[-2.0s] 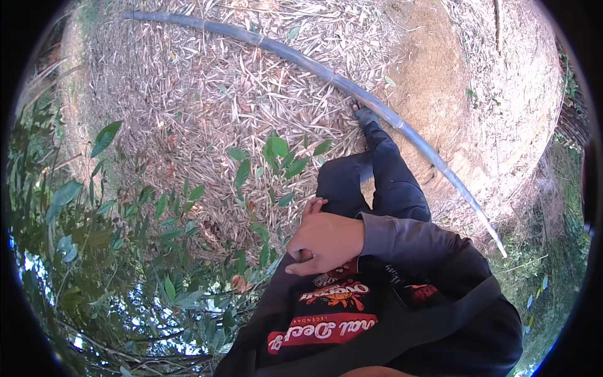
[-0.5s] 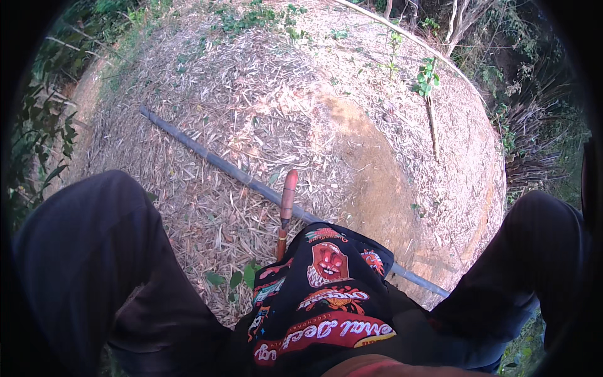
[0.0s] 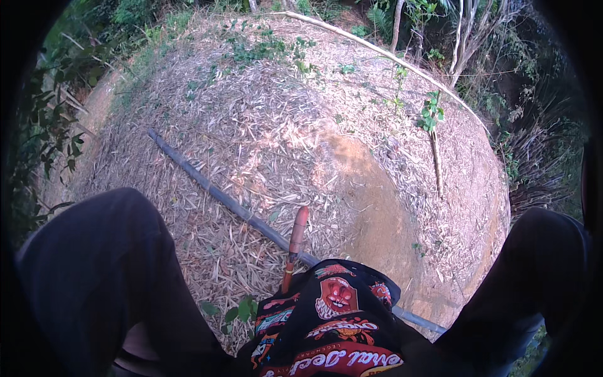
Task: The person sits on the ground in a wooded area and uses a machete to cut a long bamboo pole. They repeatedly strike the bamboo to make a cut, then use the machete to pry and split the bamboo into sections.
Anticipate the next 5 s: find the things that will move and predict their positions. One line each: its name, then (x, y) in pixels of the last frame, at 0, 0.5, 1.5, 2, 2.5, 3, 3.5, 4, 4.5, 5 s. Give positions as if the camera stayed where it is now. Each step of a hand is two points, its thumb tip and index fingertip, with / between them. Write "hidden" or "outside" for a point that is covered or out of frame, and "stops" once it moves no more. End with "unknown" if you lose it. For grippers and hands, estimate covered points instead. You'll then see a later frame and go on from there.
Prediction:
machete with reddish handle: (292, 256) (292, 256) (305, 120) (268, 71) (267, 166) (268, 179) (269, 192) (262, 195) (260, 231) (237, 191)

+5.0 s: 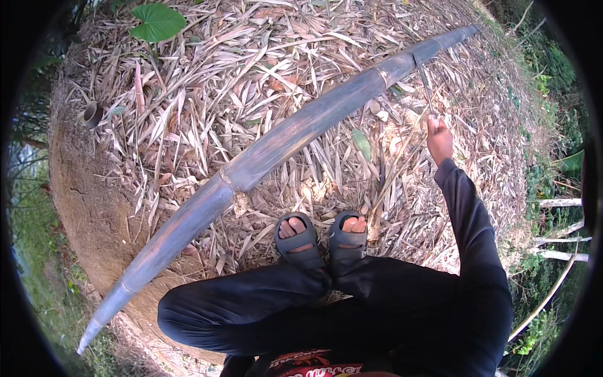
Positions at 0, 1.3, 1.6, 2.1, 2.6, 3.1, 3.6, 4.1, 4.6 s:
long grey bamboo pole: (228, 183) (228, 183) (228, 183) (217, 183) (214, 178) (210, 175) (221, 171) (219, 166) (217, 157)
machete with reddish handle: (427, 92) (327, 123) (334, 130) (334, 110) (367, 99) (340, 115) (398, 92) (406, 86) (371, 87)
left hand: (201, 297)/(201, 299) (122, 329)/(125, 321) (216, 214)/(189, 180) (221, 220)/(194, 181) (210, 205)/(194, 180) (207, 207)/(190, 174) (217, 200)/(203, 176) (211, 201)/(193, 169) (206, 201)/(198, 165)
right hand: (428, 116)/(432, 123) (348, 153)/(357, 142) (354, 156)/(362, 144) (355, 143)/(365, 134) (385, 128)/(395, 126) (379, 130)/(386, 119) (408, 128)/(416, 122) (403, 116)/(412, 117) (378, 118)/(388, 117)

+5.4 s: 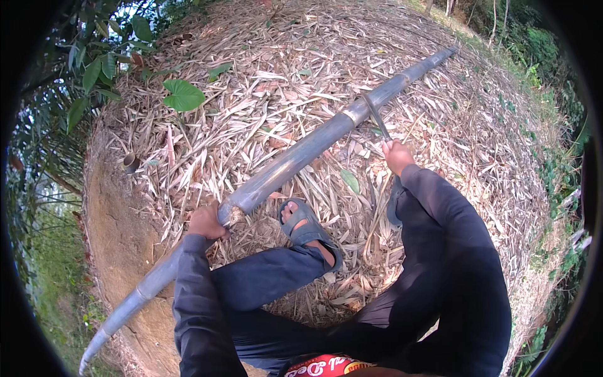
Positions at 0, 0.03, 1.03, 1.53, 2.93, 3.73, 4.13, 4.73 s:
long grey bamboo pole: (234, 206) (231, 206) (231, 221) (231, 218) (241, 230) (243, 234) (243, 232) (245, 230)
machete with reddish handle: (380, 123) (383, 121) (374, 128) (369, 130) (336, 163) (343, 171) (346, 168) (340, 148)
left hand: (226, 234)/(215, 210) (225, 234)/(214, 210) (225, 241)/(213, 218) (227, 242)/(218, 225) (239, 252)/(220, 230) (238, 256)/(220, 234) stops
right hand: (378, 145)/(388, 144) (378, 146)/(388, 146) (377, 146)/(387, 147) (371, 146)/(381, 150) (365, 163)/(379, 159) (371, 174)/(385, 168) (374, 169)/(387, 167) (363, 155)/(377, 157)

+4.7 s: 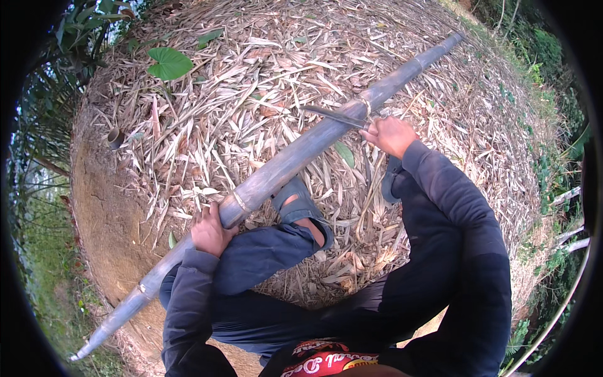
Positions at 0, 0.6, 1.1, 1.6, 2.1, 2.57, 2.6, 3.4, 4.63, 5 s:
long grey bamboo pole: (239, 202) (242, 201) (236, 201) (234, 201) (246, 192) (254, 180) (253, 180) (230, 185) (219, 181) (219, 181)
machete with reddish handle: (344, 119) (365, 105) (366, 118) (361, 134) (358, 128) (370, 104) (373, 102) (320, 126) (339, 108) (338, 119)
left hand: (235, 231)/(215, 206) (237, 228)/(219, 204) (234, 230)/(214, 206) (235, 227)/(215, 201) (240, 222)/(223, 201) (250, 209)/(236, 197) (250, 210)/(235, 196) (226, 211)/(217, 185) (205, 210)/(209, 200) (207, 212)/(214, 197)
right hand: (368, 128)/(383, 131) (381, 122)/(394, 127) (385, 137)/(398, 138) (384, 144)/(397, 147) (382, 138)/(394, 136) (386, 127)/(397, 125) (386, 128)/(397, 125) (347, 151)/(359, 139) (363, 122)/(373, 118) (367, 125)/(379, 122)

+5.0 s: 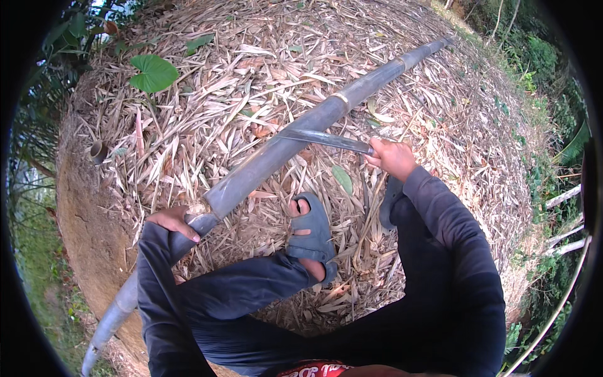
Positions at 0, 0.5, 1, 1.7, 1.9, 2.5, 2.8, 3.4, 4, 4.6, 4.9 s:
long grey bamboo pole: (209, 207) (212, 213) (220, 218) (215, 204) (209, 202) (204, 202) (210, 200) (207, 206) (208, 202) (207, 253) (212, 214)
machete with reddish handle: (337, 141) (330, 133) (346, 136) (321, 151) (344, 126) (382, 120) (391, 158) (350, 172) stops
left hand: (198, 243)/(204, 223) (207, 246)/(209, 222) (220, 246)/(204, 209) (204, 238)/(191, 214) (200, 235)/(190, 209) (196, 232)/(197, 206) (197, 233)/(193, 207) (198, 238)/(200, 216) (200, 234)/(201, 214) (194, 274)/(202, 255) (205, 241)/(182, 211)
right hand: (369, 149)/(381, 145) (360, 155)/(366, 146) (365, 161)/(370, 155) (343, 170)/(354, 160) (355, 150)/(365, 145) (382, 136)/(387, 145) (376, 167)/(380, 175) (309, 132)/(309, 148) (297, 122)/(285, 128) (286, 156)/(292, 176) (282, 124)/(296, 143)

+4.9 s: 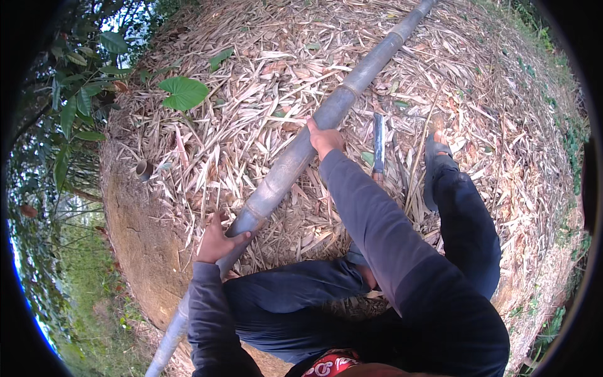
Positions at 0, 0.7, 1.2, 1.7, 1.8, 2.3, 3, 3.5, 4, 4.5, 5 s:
long grey bamboo pole: (254, 212) (242, 205) (246, 205) (246, 208) (250, 206) (250, 206) (252, 208) (246, 207) (247, 208) (253, 205) (256, 208)
machete with reddish handle: (379, 155) (377, 152) (380, 125) (300, 153) (337, 100) (367, 72) (372, 79) (358, 88) (330, 126) (383, 73) (381, 77)
left hand: (250, 238)/(226, 213) (237, 239)/(218, 215) (241, 240)/(223, 217) (240, 239)/(223, 217) (242, 238)/(224, 216) (243, 238)/(226, 215) (243, 242)/(224, 219) (239, 241)/(221, 216) (239, 246)/(233, 219) (245, 244)/(238, 215) (252, 244)/(240, 216)
right hand: (308, 120)/(326, 136) (370, 188)/(385, 180) (382, 141)/(384, 138) (340, 154)/(340, 135) (363, 116)/(374, 108) (381, 93)/(393, 91) (381, 104)/(391, 101) (372, 112)/(383, 108) (362, 118)/(370, 108) (386, 94)/(398, 93) (389, 99)/(401, 98)

